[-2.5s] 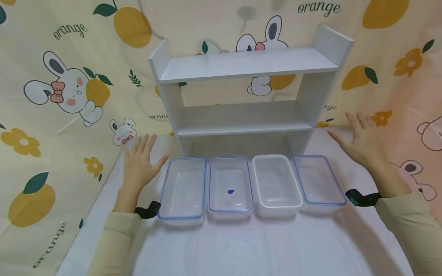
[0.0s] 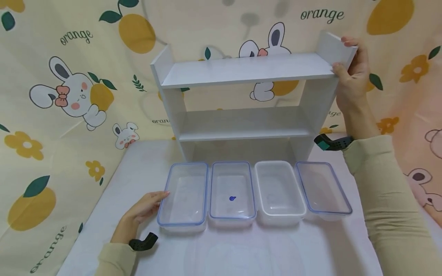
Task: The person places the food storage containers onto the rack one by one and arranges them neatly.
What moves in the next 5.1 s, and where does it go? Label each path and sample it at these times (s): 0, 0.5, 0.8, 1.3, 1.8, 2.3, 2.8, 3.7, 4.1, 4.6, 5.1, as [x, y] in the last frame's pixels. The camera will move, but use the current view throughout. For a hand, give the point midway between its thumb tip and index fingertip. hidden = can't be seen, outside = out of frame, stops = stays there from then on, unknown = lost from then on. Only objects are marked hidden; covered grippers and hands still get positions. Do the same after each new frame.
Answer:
clear container with blue-rimmed lid: [184, 196] [183, 194] [181, 189] [184, 184] [190, 179] [198, 174] [204, 168] [216, 149] [220, 143] [222, 139] [220, 132]
left hand: [174, 193] [171, 193] [168, 188] [170, 183] [174, 179] [183, 172] [188, 165] [196, 149] [200, 143] [202, 137] [202, 132]

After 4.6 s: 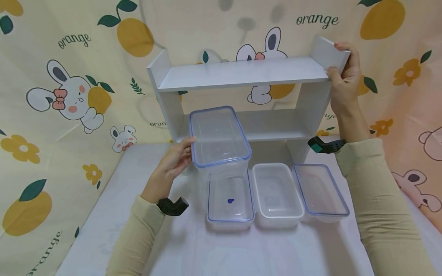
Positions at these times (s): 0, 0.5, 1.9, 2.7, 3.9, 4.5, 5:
clear container with blue-rimmed lid: [220, 141] [218, 135] [219, 126] [219, 125] [210, 118] [201, 119] [200, 120]
left hand: [200, 140] [200, 135] [202, 126] [197, 134] [200, 127] [188, 128] [187, 131]

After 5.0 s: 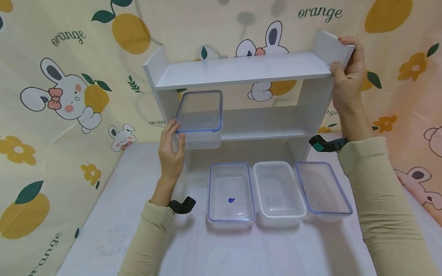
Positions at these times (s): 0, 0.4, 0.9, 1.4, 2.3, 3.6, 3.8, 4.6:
clear blue-rimmed container with blue vent: [231, 195] [231, 195] [231, 195] [231, 195] [231, 195] [227, 192] [228, 189] [234, 182]
left hand: [186, 130] [182, 138] [189, 157] [200, 173] [217, 191] [214, 191] [213, 190] [216, 184]

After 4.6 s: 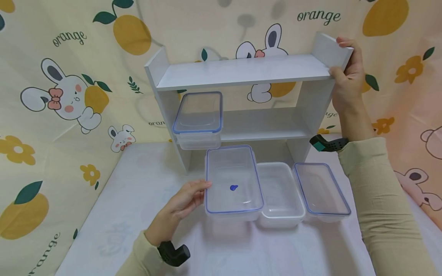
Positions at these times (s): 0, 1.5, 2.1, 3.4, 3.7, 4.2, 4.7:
clear blue-rimmed container with blue vent: [233, 182] [269, 178] [270, 158] [276, 131] [277, 128] [279, 122] [279, 119]
left hand: [216, 185] [248, 175] [248, 159] [257, 133] [258, 127] [259, 119] [258, 118]

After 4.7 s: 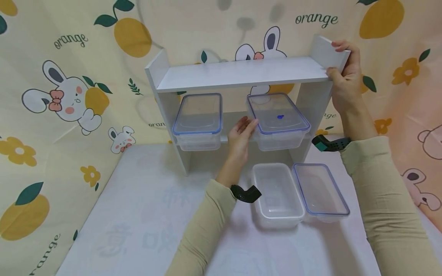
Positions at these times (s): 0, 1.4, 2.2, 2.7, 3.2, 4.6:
left hand: [257, 119] [264, 129] [267, 152] [266, 169] [256, 182] [263, 195]

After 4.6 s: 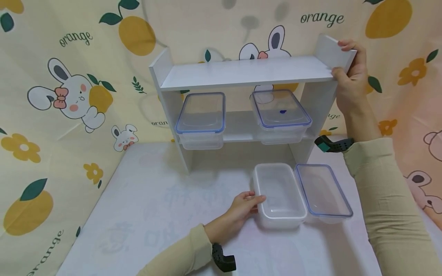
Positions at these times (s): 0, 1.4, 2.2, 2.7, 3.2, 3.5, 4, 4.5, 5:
clear container with white-rimmed lid: [280, 195] [278, 203] [276, 203] [275, 200] [274, 198] [274, 194] [275, 182] [278, 178] [281, 171]
left hand: [266, 195] [266, 206] [262, 205] [259, 203] [256, 200] [255, 196] [253, 186] [254, 181] [256, 169]

